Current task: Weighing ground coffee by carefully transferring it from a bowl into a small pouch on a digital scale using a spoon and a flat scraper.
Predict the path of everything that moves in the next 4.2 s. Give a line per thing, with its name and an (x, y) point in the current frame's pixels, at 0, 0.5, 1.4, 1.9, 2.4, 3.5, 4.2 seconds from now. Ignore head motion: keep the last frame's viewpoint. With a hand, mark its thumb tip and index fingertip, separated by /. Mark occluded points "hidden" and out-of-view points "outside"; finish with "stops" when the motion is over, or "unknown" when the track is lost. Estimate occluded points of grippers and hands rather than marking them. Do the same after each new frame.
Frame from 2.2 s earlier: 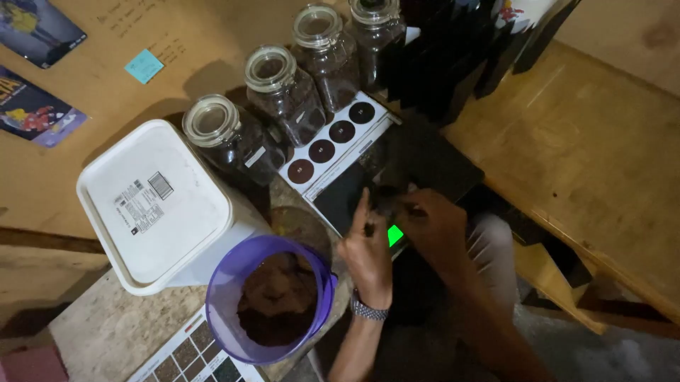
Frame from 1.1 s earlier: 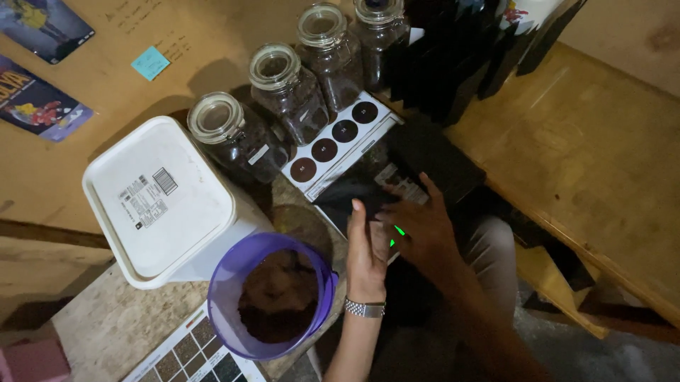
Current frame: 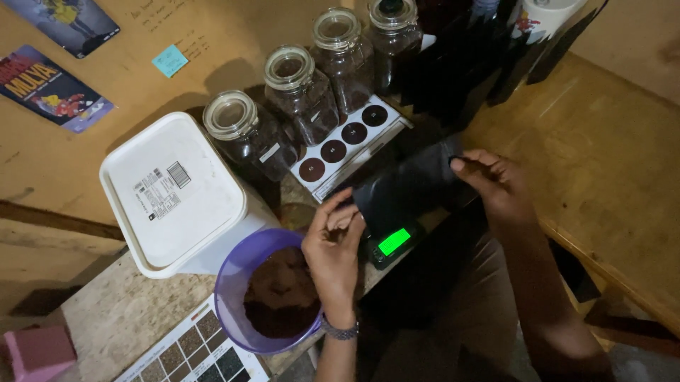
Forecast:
small black pouch: (407, 186) (396, 195) (367, 191) (233, 249) (174, 313) (160, 333) (149, 337)
left hand: (362, 217)/(346, 188) (343, 216)/(340, 212) (313, 210)/(307, 198) (264, 240)/(230, 232) (225, 306)/(167, 301) (203, 324)/(156, 321) (192, 330)/(150, 320)
right hand: (440, 158)/(452, 168) (442, 172)/(446, 177) (422, 183)/(431, 193) (301, 284)/(290, 255) (290, 286)/(291, 288) (301, 271)/(304, 272) (283, 285)/(293, 290)

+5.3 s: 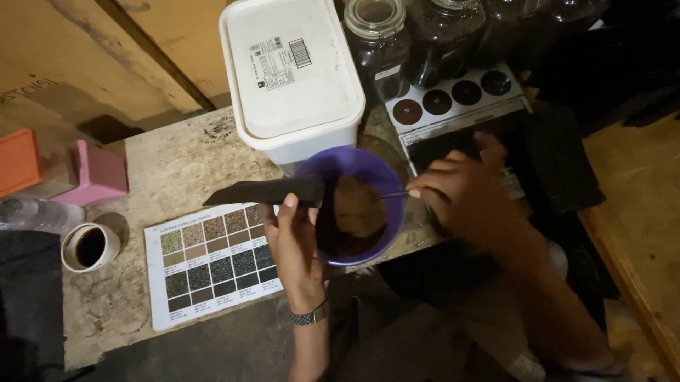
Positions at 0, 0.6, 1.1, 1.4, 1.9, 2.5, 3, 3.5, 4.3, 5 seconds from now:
small black pouch: (268, 192) (299, 192) (277, 200) (254, 202) (254, 201) (272, 193) (300, 191) (308, 195) (250, 204) (253, 200)
metal spoon: (387, 195) (378, 193) (362, 187) (373, 185) (351, 217) (391, 199) (397, 190) (366, 194) (348, 181) (356, 207)
left hand: (293, 193)/(271, 182) (324, 200)/(308, 177) (306, 202)/(279, 187) (281, 200)/(250, 193) (282, 201)/(247, 190) (300, 204)/(262, 192) (330, 200)/(295, 177) (335, 203)/(298, 190) (271, 204)/(244, 205) (273, 203)/(245, 207)
right hand: (415, 191)/(412, 197) (402, 188)/(397, 190) (377, 187)/(378, 184) (394, 183)/(399, 188) (363, 215)/(360, 217) (407, 193)/(409, 197) (422, 186)/(421, 189) (363, 198)/(365, 195) (367, 188)/(358, 186) (381, 199)/(377, 201)

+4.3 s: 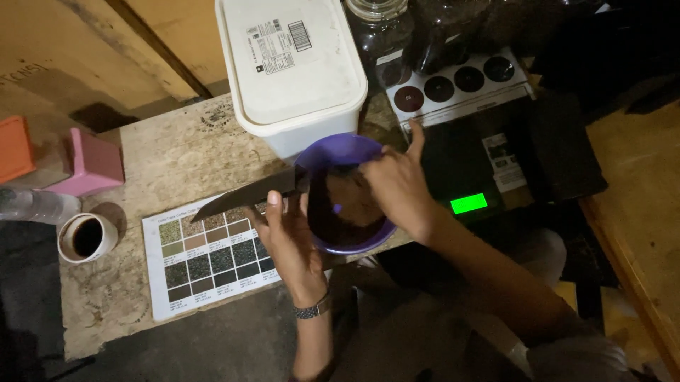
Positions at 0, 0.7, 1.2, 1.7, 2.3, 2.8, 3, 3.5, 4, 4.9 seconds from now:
small black pouch: (252, 192) (255, 189) (282, 183) (303, 182) (268, 188) (262, 190) (262, 190) (275, 187) (319, 181) (357, 187)
metal spoon: (351, 170) (359, 197) (398, 175) (378, 179) (373, 172) (358, 208) (361, 202) (395, 182) (384, 179) (437, 146)
left hand: (275, 191)/(246, 193) (277, 190)/(247, 195) (317, 176)/(273, 179) (347, 178)/(291, 184) (297, 181)/(258, 188) (286, 190)/(254, 196) (283, 189)/(252, 200) (302, 188)/(264, 189) (348, 186)/(304, 187) (335, 183)/(369, 169)
right hand: (370, 176)/(362, 174) (385, 188)/(380, 189) (430, 171)/(429, 162) (400, 179)/(393, 175) (414, 173)/(407, 169) (374, 207)/(368, 211) (380, 198)/(381, 200) (422, 178)/(423, 169) (397, 185)/(395, 178) (483, 143)/(491, 142)

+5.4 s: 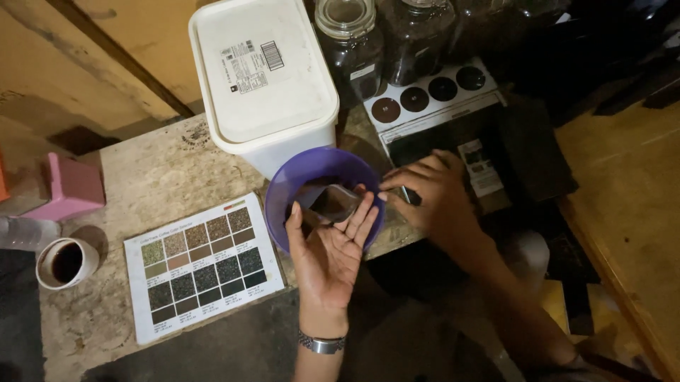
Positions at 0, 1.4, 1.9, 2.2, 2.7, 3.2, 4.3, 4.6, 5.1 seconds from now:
small black pouch: (330, 204) (345, 176) (449, 150) (446, 155) stops
metal spoon: (379, 190) (377, 212) stops
left hand: (294, 204)/(345, 188) (323, 214)/(264, 184) (336, 211)/(288, 179) (343, 210)/(295, 178) (347, 207)/(300, 177) (352, 204)/(301, 176) stops
right hand: (383, 196)/(382, 187) (389, 160)/(392, 151) (513, 129)/(513, 127) (499, 138)/(500, 130) (510, 135)/(504, 129) (504, 167)/(573, 118) (517, 181)/(575, 134) (512, 174)/(571, 122) (518, 153)/(550, 115)

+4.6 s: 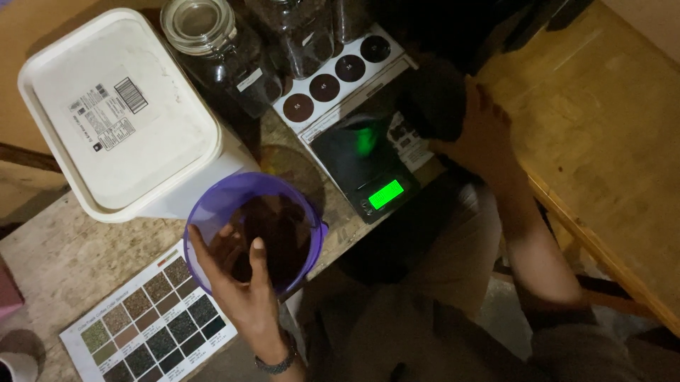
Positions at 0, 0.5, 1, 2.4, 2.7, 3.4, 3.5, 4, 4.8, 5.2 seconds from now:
small black pouch: (359, 145) (359, 145) (359, 145) (182, 249) (185, 255) (206, 246) (203, 247) (148, 286) (233, 234) (273, 207)
metal spoon: (311, 223) (311, 223) (311, 223) (305, 224) (287, 221) (274, 227) (271, 223) (287, 211) (302, 236) hidden
left hand: (255, 239)/(187, 230) (252, 240)/(185, 229) (255, 244)/(199, 224) (139, 296)/(170, 229) (165, 283)/(174, 239) (186, 260)/(201, 249) (181, 259)/(196, 248) (127, 299)/(118, 276) (204, 271)/(224, 219) (199, 250)/(266, 208)
right hand: (428, 146)/(469, 77) (423, 126)/(442, 78) (395, 129)/(396, 114) (292, 256)/(292, 227) (291, 237)/(289, 230) (273, 236)/(272, 226) (277, 226)/(278, 215) (307, 206)/(309, 194) (306, 228)/(301, 202) (308, 190)/(307, 189)

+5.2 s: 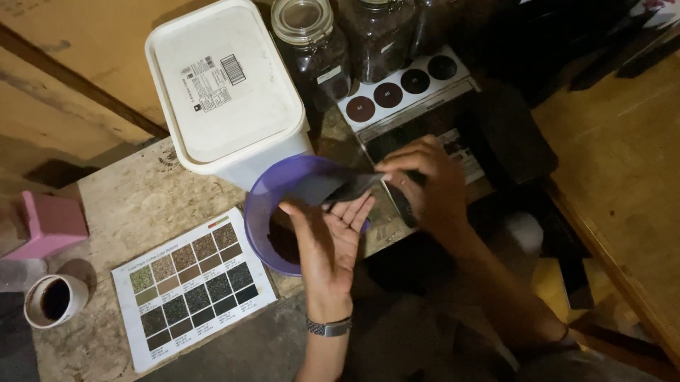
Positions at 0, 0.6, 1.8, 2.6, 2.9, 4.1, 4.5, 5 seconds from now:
small black pouch: (336, 188) (420, 141) (427, 148) (427, 148) (426, 144) (440, 145) (505, 136) (665, 153)
left hand: (277, 207)/(335, 184) (262, 212)/(302, 180) (276, 208)/(314, 182) (379, 181)/(357, 158) (417, 152)/(400, 122) (446, 130)/(439, 126) (534, 133)/(530, 126) outside/(671, 138)
right hand: (381, 173)/(382, 171) (472, 116)/(476, 110) (493, 157)/(541, 131) (467, 148)/(482, 115) (452, 140)/(461, 111) (472, 127)/(476, 120) (552, 128)/(565, 124) outside

